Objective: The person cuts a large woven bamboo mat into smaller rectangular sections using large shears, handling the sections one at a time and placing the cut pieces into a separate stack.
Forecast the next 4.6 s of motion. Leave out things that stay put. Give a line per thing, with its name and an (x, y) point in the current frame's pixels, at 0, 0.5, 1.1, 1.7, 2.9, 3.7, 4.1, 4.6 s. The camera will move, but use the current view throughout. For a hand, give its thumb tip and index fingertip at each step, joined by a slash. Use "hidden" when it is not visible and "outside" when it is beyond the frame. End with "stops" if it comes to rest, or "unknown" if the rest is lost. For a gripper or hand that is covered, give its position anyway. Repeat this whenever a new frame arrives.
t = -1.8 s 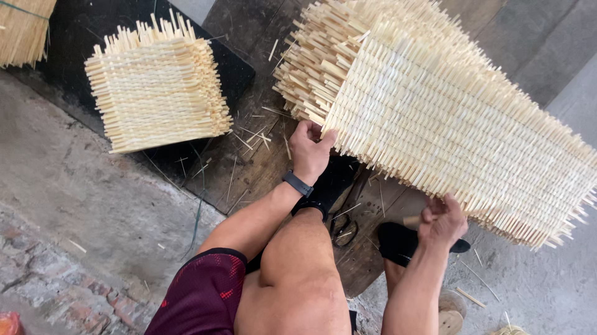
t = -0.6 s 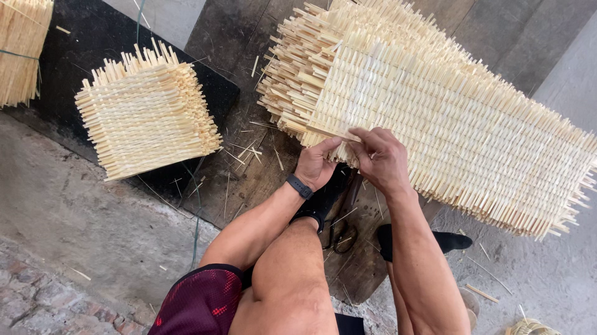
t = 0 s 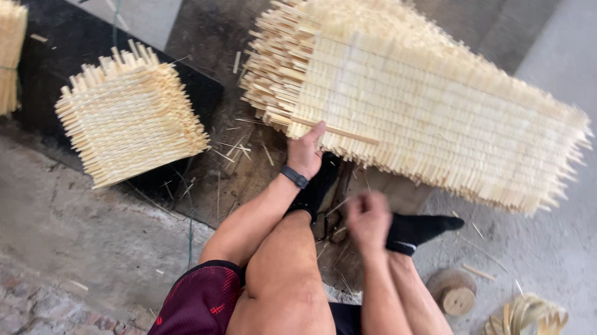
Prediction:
large metal shears: (337, 207) (343, 211) (362, 182) (361, 171) (359, 165) (372, 143) (371, 142) (387, 123)
bamboo measuring stick: (334, 130) (335, 122) (325, 116) (327, 117) (319, 128) (322, 134) (327, 135) (333, 139)
woven bamboo mat: (437, 119) (433, 114) (432, 110) (434, 109) (423, 117) (433, 118) (439, 120) (443, 125)
left hand: (321, 124)/(318, 122) (320, 117)/(324, 113) (311, 110)/(312, 105) (313, 111)/(313, 107) (338, 132)/(340, 130) (341, 139)/(344, 138) (344, 139)/(348, 138) (349, 141)/(353, 139)
right hand: (354, 198)/(359, 199) (332, 232)/(342, 229) (344, 197)/(339, 191) (341, 190)/(341, 197) (342, 184)/(342, 191) (355, 169)/(351, 175) (353, 169)/(349, 167) (365, 152)/(359, 161)

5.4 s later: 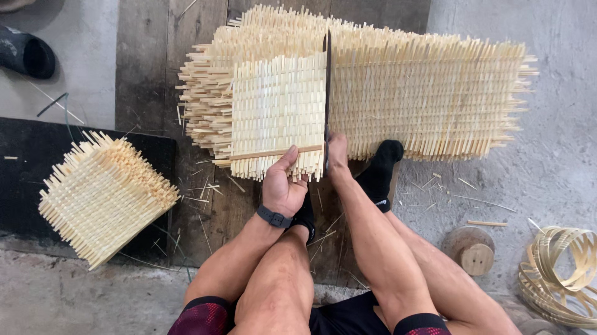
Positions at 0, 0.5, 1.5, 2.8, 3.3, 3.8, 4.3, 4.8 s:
large metal shears: (327, 100) (329, 94) (325, 214) stops
bamboo measuring stick: (276, 153) (277, 152) (169, 207) (374, 187) (356, 191) (357, 192) (388, 201) (322, 187)
woven bamboo mat: (415, 98) (415, 98) (415, 98) (415, 98) (415, 98) (414, 103) (450, 94) (307, 115)
woven bamboo section: (278, 116) (278, 119) (157, 183) (130, 188) (88, 207) stops
left hand: (290, 150)/(293, 149) (291, 149)/(294, 147) (196, 223)/(186, 214) (121, 222)/(110, 218) (275, 153)/(263, 131) (336, 130)/(312, 111) (365, 125)/(367, 94) (241, 150)/(237, 117)
right hand: (320, 137)/(316, 142) (322, 119)/(318, 135) (298, 226)/(311, 208) (373, 223)/(375, 213) (358, 227)/(359, 220) (359, 227)/(360, 222) (380, 237)/(381, 231) (353, 213)/(350, 209)

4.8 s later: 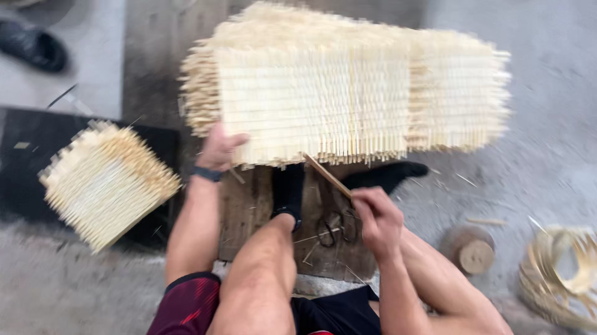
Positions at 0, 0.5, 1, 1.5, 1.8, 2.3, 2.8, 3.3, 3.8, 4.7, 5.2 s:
large metal shears: (333, 208) (333, 208) (333, 208) (331, 209) (338, 227) (329, 207) (325, 183) (326, 180) (327, 164) (327, 144) (330, 129)
bamboo measuring stick: (329, 177) (278, 136) (277, 138) (282, 135) (277, 131) (280, 132) (280, 134) (281, 130) (280, 138) stops
woven bamboo mat: (315, 102) (327, 106) (329, 106) (318, 107) (316, 108) (322, 110) (322, 112) (322, 109) (318, 110) (332, 105) (338, 103)
left hand: (250, 137)/(248, 106) (258, 141)/(257, 120) (262, 138)/(263, 126) (257, 134)/(254, 118) (249, 130)/(245, 113) (251, 130)/(251, 112) (252, 133)/(253, 117) (305, 182)/(302, 125) (299, 154)/(310, 136) stops
right hand: (359, 201)/(356, 197) (308, 139)/(304, 136) (305, 137)/(302, 135) (327, 233)/(343, 218) (337, 250)/(342, 246) (321, 225)/(318, 224) (314, 201)/(316, 215) (314, 199)/(317, 211) (317, 180)/(320, 197) (319, 169)/(321, 175) (319, 160)/(321, 163)

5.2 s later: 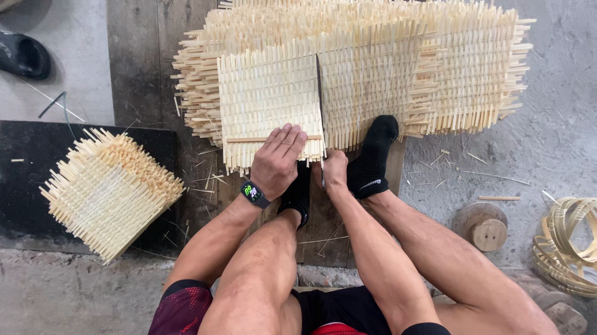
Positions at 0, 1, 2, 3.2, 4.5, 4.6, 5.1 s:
large metal shears: (322, 121) (322, 104) (321, 114) (316, 190) stops
bamboo measuring stick: (274, 139) (268, 141) (262, 134) (268, 150) (286, 161) (287, 161) (166, 227)
woven bamboo mat: (326, 95) (367, 87) (367, 87) (397, 87) (370, 73) (344, 72) (94, 186)
woven bamboo section: hidden (266, 108) (264, 104) (391, 93) (366, 76) (341, 77) (98, 192)
left hand: (289, 151)/(303, 132) (282, 151)/(298, 131) (273, 144)/(288, 119) (313, 126)/(300, 113) (326, 101)/(324, 94) (301, 105)/(303, 95) (130, 215)/(132, 215)
right hand: (314, 154)/(317, 157) (321, 132)/(315, 132) (315, 144)/(320, 150) (428, 123)/(422, 107) (388, 195)/(391, 192) (390, 191)/(395, 190) (394, 182)/(400, 183)

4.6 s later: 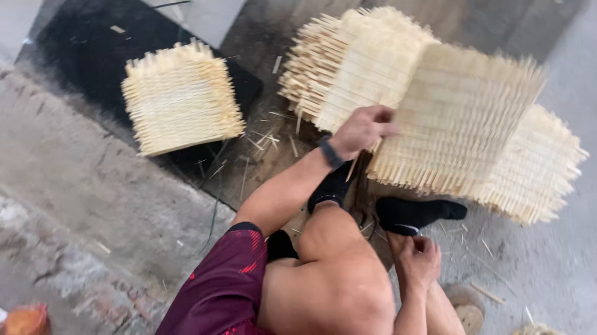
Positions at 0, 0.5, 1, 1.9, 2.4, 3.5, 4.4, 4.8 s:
bamboo measuring stick: (354, 166) (194, 165) (195, 181) (421, 219) (419, 223) (421, 226) (405, 215) (411, 216)
woven bamboo mat: (452, 121) (166, 92) (167, 116) stops
woven bamboo section: (447, 123) (166, 99) (167, 122) hidden hidden hidden hidden hidden
woven bamboo mat: (382, 82) (382, 82) (382, 82) (446, 126) (443, 126) (446, 131) (444, 131) (452, 133)
left hand: (399, 127)/(401, 120) (177, 136)/(178, 136) (182, 148)/(181, 151) (318, 123)/(305, 117) (320, 131)/(308, 126) (327, 117)/(309, 115) (319, 115)/(309, 108) (325, 110)/(314, 95)
right hand: (410, 239)/(415, 241) (414, 234)/(418, 238) (415, 239)/(419, 242) (404, 222)/(400, 218) (405, 225)/(400, 221) (405, 226)/(401, 221) (388, 212)/(381, 210) (395, 213)/(387, 210)

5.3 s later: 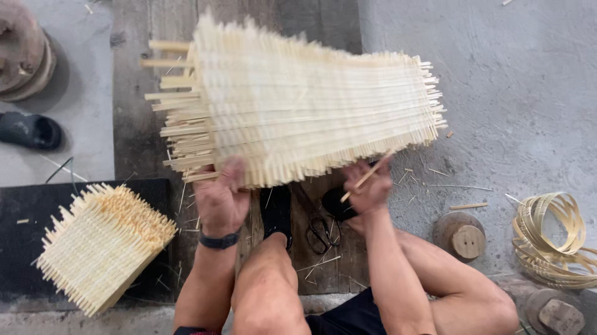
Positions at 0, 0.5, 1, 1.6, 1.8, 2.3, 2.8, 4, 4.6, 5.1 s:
large metal shears: (315, 220) (315, 220) (315, 220) (315, 220) (315, 220) (315, 220) (315, 220) (315, 220) (320, 220) (327, 240)
bamboo measuring stick: (366, 178) (437, 171) (378, 203) (361, 192) (354, 195) (414, 166) (392, 171) (252, 176) (260, 173) (257, 170)
woven bamboo mat: (317, 107) (358, 117) (316, 133) (298, 135) (294, 135) (329, 128) (322, 131) (314, 131) (328, 130) (334, 132)
left hand: (235, 161)/(222, 140) (232, 172)/(228, 170) (232, 190)/(217, 193) (250, 177)/(236, 168) (260, 167)/(252, 160) (241, 179)/(236, 178) (248, 177)/(240, 183) (254, 176)/(254, 172) (251, 174)/(241, 168) (246, 171)/(244, 167)
right hand: (391, 161)/(360, 163) (410, 158)/(412, 152) (368, 193)/(364, 196) (351, 199)/(347, 202) (351, 186)/(340, 194) (398, 155)/(397, 155) (377, 159)/(378, 156) (256, 177)/(252, 171) (329, 240)/(336, 222) (321, 257)/(329, 262)

